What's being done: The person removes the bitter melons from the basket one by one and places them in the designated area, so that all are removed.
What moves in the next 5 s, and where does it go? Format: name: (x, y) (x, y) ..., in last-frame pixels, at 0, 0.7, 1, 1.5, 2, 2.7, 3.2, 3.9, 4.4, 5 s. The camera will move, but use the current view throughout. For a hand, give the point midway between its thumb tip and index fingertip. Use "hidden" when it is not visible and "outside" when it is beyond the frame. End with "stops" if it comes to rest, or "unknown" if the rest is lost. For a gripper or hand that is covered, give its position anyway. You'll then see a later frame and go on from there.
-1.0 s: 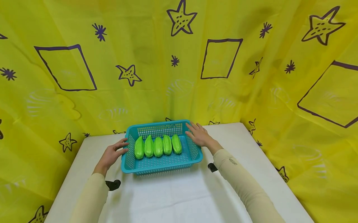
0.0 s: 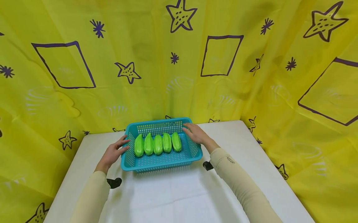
right hand: (186, 126) (182, 126) (182, 126) (180, 127) (180, 129) (177, 131) (176, 134) (175, 136) stops

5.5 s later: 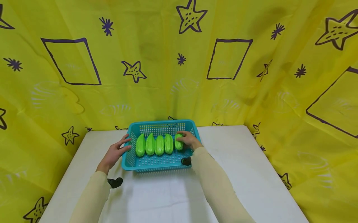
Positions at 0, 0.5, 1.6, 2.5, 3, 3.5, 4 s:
green bitter melon: (178, 142) (179, 139) (186, 130) (205, 131) (210, 137) (210, 142) (210, 144)
right hand: (179, 136) (179, 133) (187, 125) (208, 126) (211, 133) (211, 139) (210, 140)

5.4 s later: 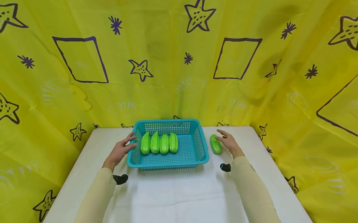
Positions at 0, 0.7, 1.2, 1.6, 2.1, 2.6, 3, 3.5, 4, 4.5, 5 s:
right hand: (219, 134) (216, 123) (207, 119) (201, 119) (197, 118) (192, 121) (189, 122) (185, 126) (182, 129) (178, 133) (176, 133)

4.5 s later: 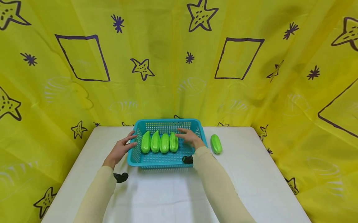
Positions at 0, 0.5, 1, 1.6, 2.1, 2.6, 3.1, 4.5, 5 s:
green bitter melon: (174, 142) (174, 142) (174, 142) (174, 143) (176, 143) (176, 142) (177, 139) (184, 127) (194, 126)
right hand: (179, 132) (176, 132) (174, 136) (174, 139) (176, 138) (175, 139) (176, 135) (184, 122) (195, 120)

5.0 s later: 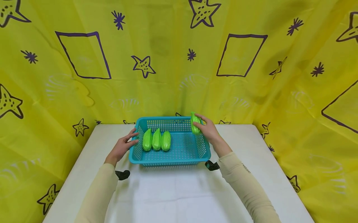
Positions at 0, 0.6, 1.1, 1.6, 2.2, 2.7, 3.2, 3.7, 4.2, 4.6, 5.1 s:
green bitter melon: (195, 124) (212, 127) (225, 131) (228, 139) (228, 142) stops
right hand: (197, 118) (215, 121) (228, 127) (230, 134) (229, 137) (229, 137) (232, 133) (231, 125) (224, 118) (216, 117) (204, 116)

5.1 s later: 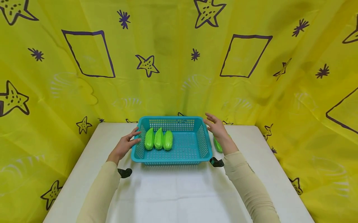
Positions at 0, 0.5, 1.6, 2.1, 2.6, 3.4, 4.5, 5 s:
green bitter melon: (168, 141) (168, 141) (168, 141) (168, 141) (168, 141) (171, 141) (176, 140) (178, 134)
right hand: (207, 116) (193, 116) (175, 124) (172, 129) (170, 133) (168, 137) (175, 134) (176, 128)

